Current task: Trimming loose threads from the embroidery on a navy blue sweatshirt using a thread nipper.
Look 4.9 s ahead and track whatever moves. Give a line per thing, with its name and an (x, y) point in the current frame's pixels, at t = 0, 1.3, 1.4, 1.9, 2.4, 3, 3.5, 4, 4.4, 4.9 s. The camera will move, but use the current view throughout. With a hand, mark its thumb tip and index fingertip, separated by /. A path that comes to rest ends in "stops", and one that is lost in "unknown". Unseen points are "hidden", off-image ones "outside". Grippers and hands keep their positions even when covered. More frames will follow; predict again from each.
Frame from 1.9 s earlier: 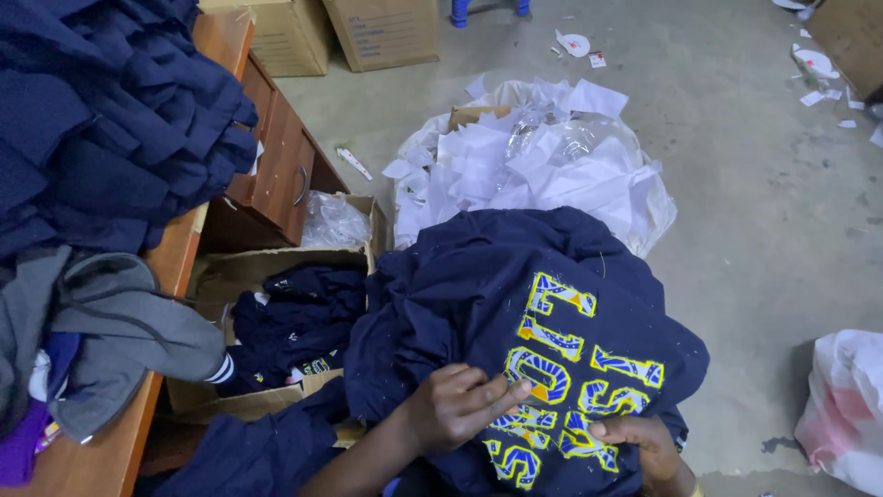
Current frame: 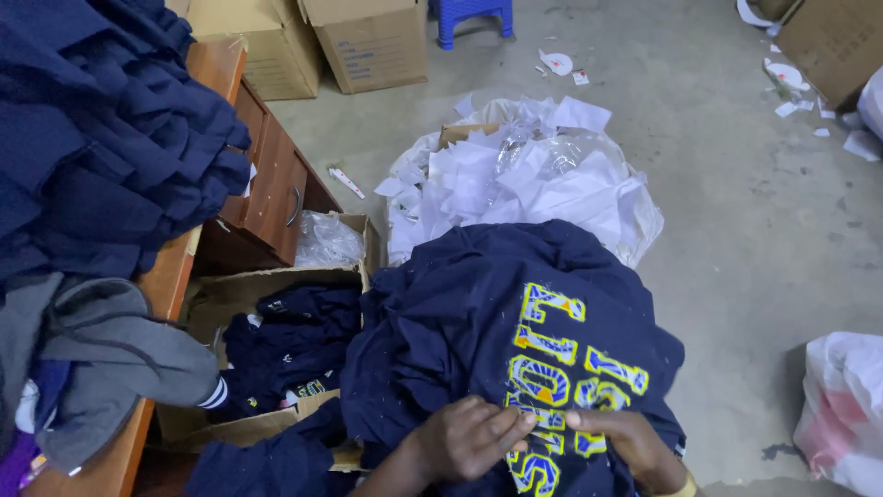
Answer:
purple thread nipper: (519, 418) (480, 383) (481, 384) (473, 383) (476, 392) (490, 396) (495, 398) (486, 389) (483, 388) (493, 394)
left hand: (528, 441)/(529, 419) (471, 388)/(495, 381) (473, 389)/(498, 382) (468, 392)/(488, 372) (477, 403)/(495, 384) (498, 412)/(508, 386) (497, 403)/(501, 388) (493, 398)/(495, 375) (486, 393)/(488, 369) (500, 399)/(503, 381)
right hand: (563, 409)/(538, 390) (587, 381)/(564, 371) (589, 383)/(568, 376) (598, 393)/(579, 384) (593, 400)/(574, 391) (586, 399)/(567, 376) (585, 405)/(570, 383) (584, 406)/(569, 378) (588, 404)/(573, 380) (587, 409)/(575, 390)

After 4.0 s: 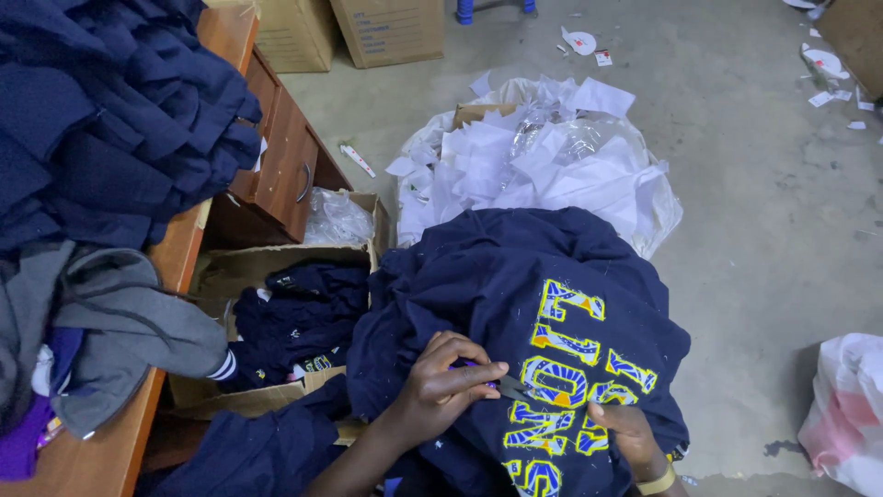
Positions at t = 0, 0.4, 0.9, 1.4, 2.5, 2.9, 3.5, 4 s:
purple thread nipper: (497, 380) (494, 378) (503, 385) (501, 383) (505, 379) (498, 375) (506, 426) (489, 404)
left hand: (503, 388)/(507, 366) (496, 383)/(500, 360) (510, 390)/(515, 372) (507, 390)/(510, 370) (502, 381)/(508, 362) (502, 382)/(510, 364) (531, 435)/(530, 409) (503, 413)/(502, 387)
right hand: (593, 399)/(579, 370) (596, 397)/(582, 372) (595, 402)/(583, 381) (595, 397)/(582, 374) (603, 409)/(592, 397) (604, 406)/(588, 383) stops

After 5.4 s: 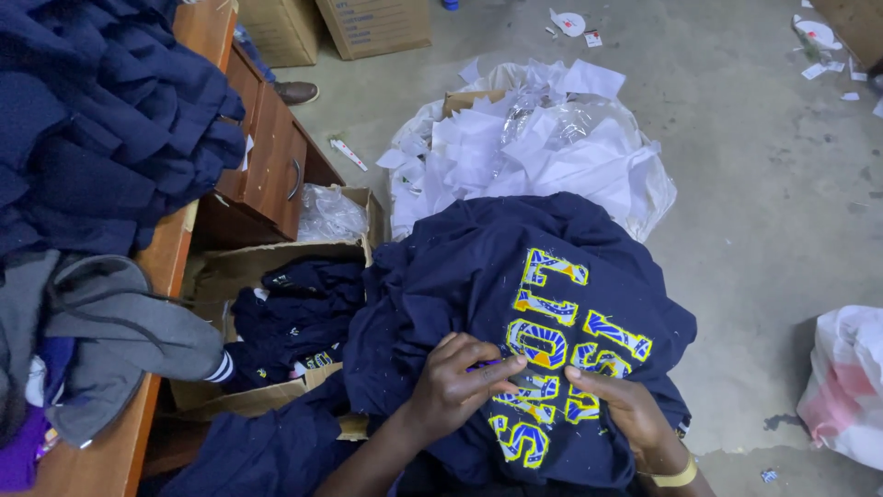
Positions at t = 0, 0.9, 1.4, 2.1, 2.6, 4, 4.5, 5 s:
purple thread nipper: (508, 373) (510, 370) (509, 376) (491, 380) (489, 392) (494, 382) (484, 402) (505, 406)
left hand: (516, 384)/(522, 360) (516, 381)/(520, 359) (514, 385)/(517, 362) (499, 388)/(502, 363) (497, 399)/(500, 375) (498, 388)/(503, 364) (500, 422)/(501, 392) (515, 418)/(511, 379)
right hand: (586, 378)/(566, 362) (589, 384)/(569, 366) (582, 371)/(566, 355) (604, 389)/(587, 372) (599, 371)/(579, 358) (600, 381)/(582, 373) (589, 386)/(575, 365) (583, 391)/(565, 366)

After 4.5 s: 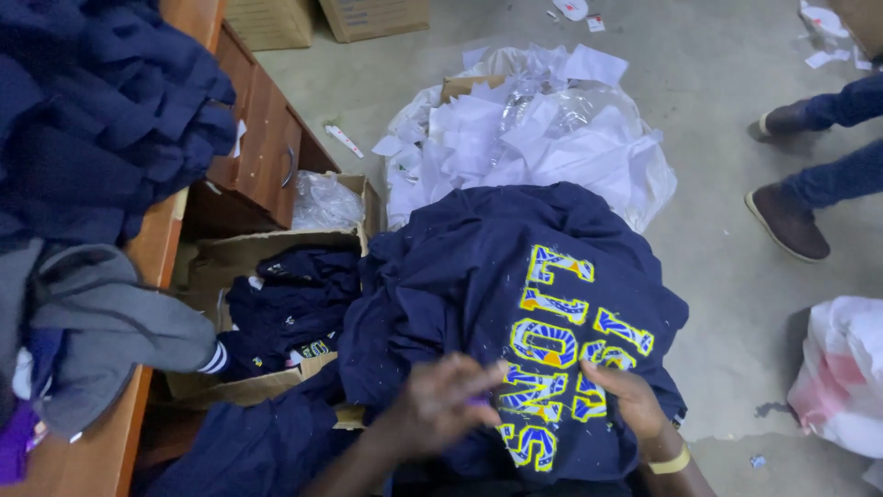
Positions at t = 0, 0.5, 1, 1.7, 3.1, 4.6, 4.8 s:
purple thread nipper: (484, 398) (506, 401) (506, 405) (506, 414) (520, 411) (529, 409) (531, 406)
left hand: (500, 418)/(502, 387) (515, 413)/(511, 374) (507, 407)/(512, 375) (506, 422)/(517, 388) (515, 418)/(530, 389) (519, 420)/(538, 393) (527, 417)/(542, 387)
right hand: (589, 379)/(575, 357) (583, 383)/(565, 359) (573, 347)/(552, 334) (578, 349)/(557, 339) (585, 367)/(567, 344) (587, 368)/(569, 348) (589, 359)/(568, 344)

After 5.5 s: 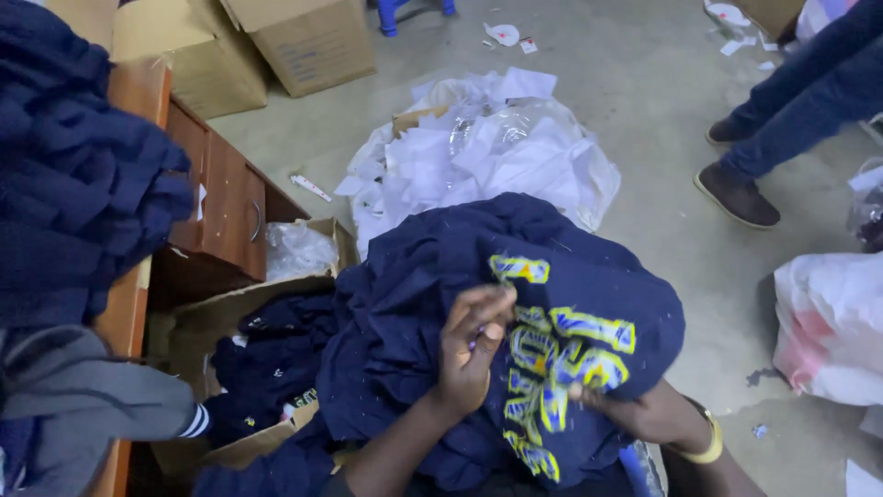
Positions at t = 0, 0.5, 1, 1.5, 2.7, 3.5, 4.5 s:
navy sweatshirt with ISK LIONS embroidery: (521, 329) (480, 321) (484, 297) (483, 311) (483, 312) (482, 312) (477, 321)
purple thread nipper: (479, 333) (474, 312) (469, 292) (447, 337) (487, 395) (497, 409) (473, 409)
left hand: (498, 331)/(515, 304) (455, 308)/(449, 292) (469, 291)/(477, 250) (476, 321)/(491, 319) (498, 405)/(489, 370) (502, 417)/(493, 388) (487, 418)/(472, 378)
right hand: (572, 385)/(557, 338) (556, 371)/(566, 345) (601, 275)/(585, 275) (542, 374)/(528, 342) (526, 344)/(518, 302) (527, 352)/(519, 316) (523, 388)/(513, 343)

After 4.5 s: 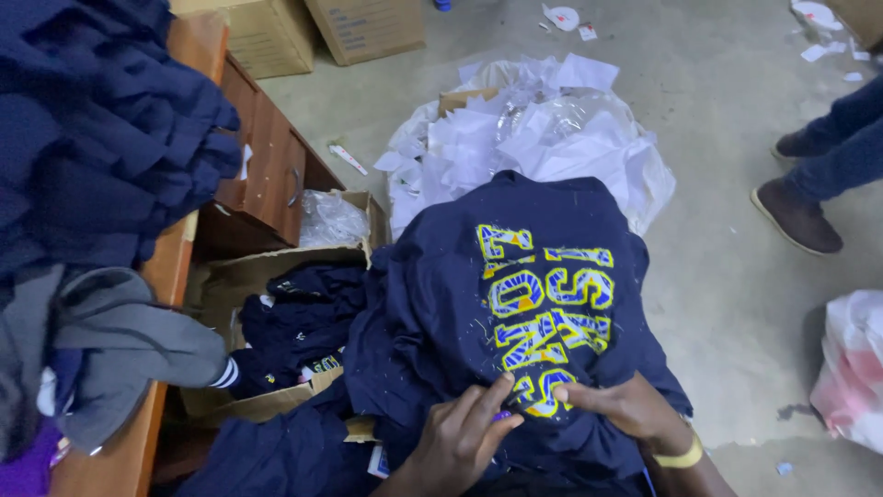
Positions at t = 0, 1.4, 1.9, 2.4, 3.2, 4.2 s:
purple thread nipper: (508, 409) (483, 372) (500, 377) (498, 382) stops
left hand: (521, 420)/(509, 377) (494, 377)/(484, 338) (497, 379)/(495, 358) (502, 385)/(498, 362) (492, 389)/(493, 368) (488, 388)/(487, 366)
right hand: (558, 391)/(550, 343) (548, 374)/(536, 360) (536, 361)/(530, 334) (554, 387)/(545, 364) (568, 382)/(554, 363) (572, 376)/(557, 361)

